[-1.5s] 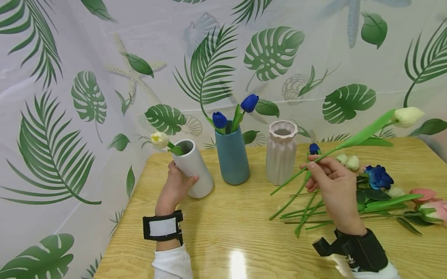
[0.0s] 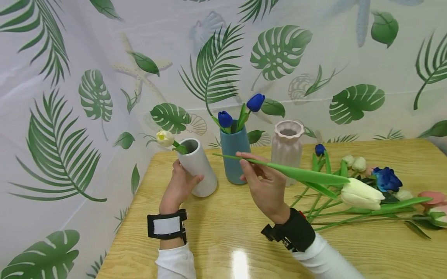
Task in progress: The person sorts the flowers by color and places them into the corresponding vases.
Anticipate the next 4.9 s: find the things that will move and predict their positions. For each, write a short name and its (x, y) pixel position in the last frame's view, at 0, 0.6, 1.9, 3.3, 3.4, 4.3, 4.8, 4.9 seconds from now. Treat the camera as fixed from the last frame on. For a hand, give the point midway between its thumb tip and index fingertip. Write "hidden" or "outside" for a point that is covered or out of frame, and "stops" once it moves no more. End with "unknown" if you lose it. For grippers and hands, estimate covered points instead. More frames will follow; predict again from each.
white tulip: (302, 174) (265, 154) (195, 156) (190, 149) stops
right hand: (246, 158) (219, 150) (206, 148) (255, 184) (258, 183) (305, 195) (304, 174) (306, 167)

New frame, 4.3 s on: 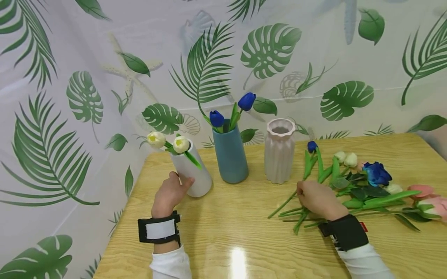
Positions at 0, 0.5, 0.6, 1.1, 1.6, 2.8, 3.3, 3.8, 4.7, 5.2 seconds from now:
blue rose: (355, 181) (355, 181) (355, 179) (355, 176) (360, 179) (358, 176) (359, 169) (382, 171) (355, 190) (328, 166)
left hand: (195, 175) (195, 175) (195, 175) (195, 174) (195, 175) (229, 160) stops
right hand: (298, 192) (297, 171) (298, 164) (312, 163) (315, 158) (324, 158) (321, 155) (313, 161) (287, 169) (272, 151)

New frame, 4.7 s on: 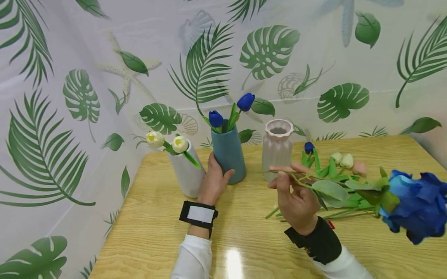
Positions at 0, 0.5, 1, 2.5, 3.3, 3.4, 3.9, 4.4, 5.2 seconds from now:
blue rose: (353, 190) (326, 166) (272, 129) (207, 127) stops
right hand: (286, 169) (271, 151) (245, 128) (245, 142) (254, 177) (258, 180) (274, 194) (298, 191) (306, 192)

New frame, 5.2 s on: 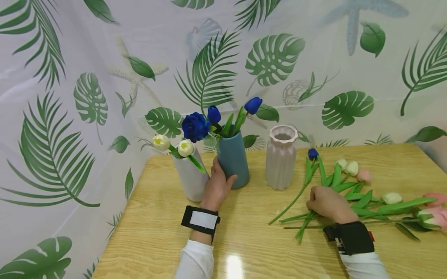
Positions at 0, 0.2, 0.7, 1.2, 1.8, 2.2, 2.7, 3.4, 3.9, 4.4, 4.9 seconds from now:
white tulip: (328, 182) (328, 182) (328, 182) (327, 183) (327, 174) (322, 173) (321, 168) (320, 167) (317, 166) (307, 169) (307, 171)
left hand: (232, 163) (232, 163) (232, 162) (232, 163) (232, 163) (233, 163) (233, 163) (233, 172) (213, 188) (200, 180) (198, 171)
right hand: (310, 198) (310, 199) (311, 199) (310, 199) (308, 183) (310, 170) (309, 166) (312, 163) (304, 165) (300, 165) (288, 170)

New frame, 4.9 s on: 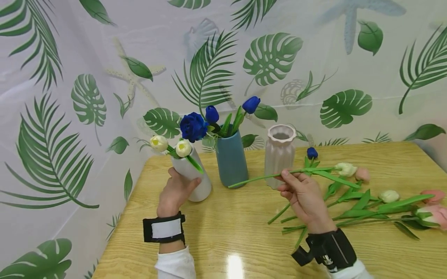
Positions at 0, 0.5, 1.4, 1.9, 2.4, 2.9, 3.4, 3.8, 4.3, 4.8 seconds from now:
white tulip: (305, 170) (316, 185) (269, 175) (269, 168) (251, 155) (201, 136) (199, 143) stops
right hand: (286, 170) (277, 170) (233, 163) (229, 156) (219, 149) (206, 152) (210, 165) (214, 178) (229, 198) (256, 197)

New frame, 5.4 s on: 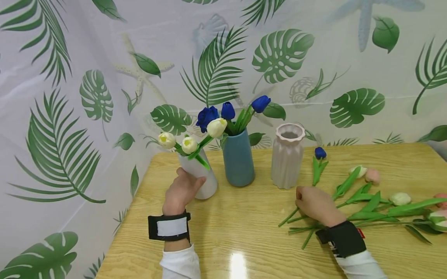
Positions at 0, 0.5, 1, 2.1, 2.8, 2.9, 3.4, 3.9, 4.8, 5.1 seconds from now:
blue tulip: (314, 180) (315, 181) (315, 182) (322, 181) (330, 186) (317, 180) (311, 178) (311, 178) (307, 178) (307, 178)
left hand: (202, 171) (202, 171) (202, 171) (202, 171) (202, 172) (202, 172) (202, 172) (202, 172) (221, 185) (234, 171)
right hand: (297, 197) (304, 196) (306, 197) (302, 190) (301, 194) (300, 186) (296, 178) stops

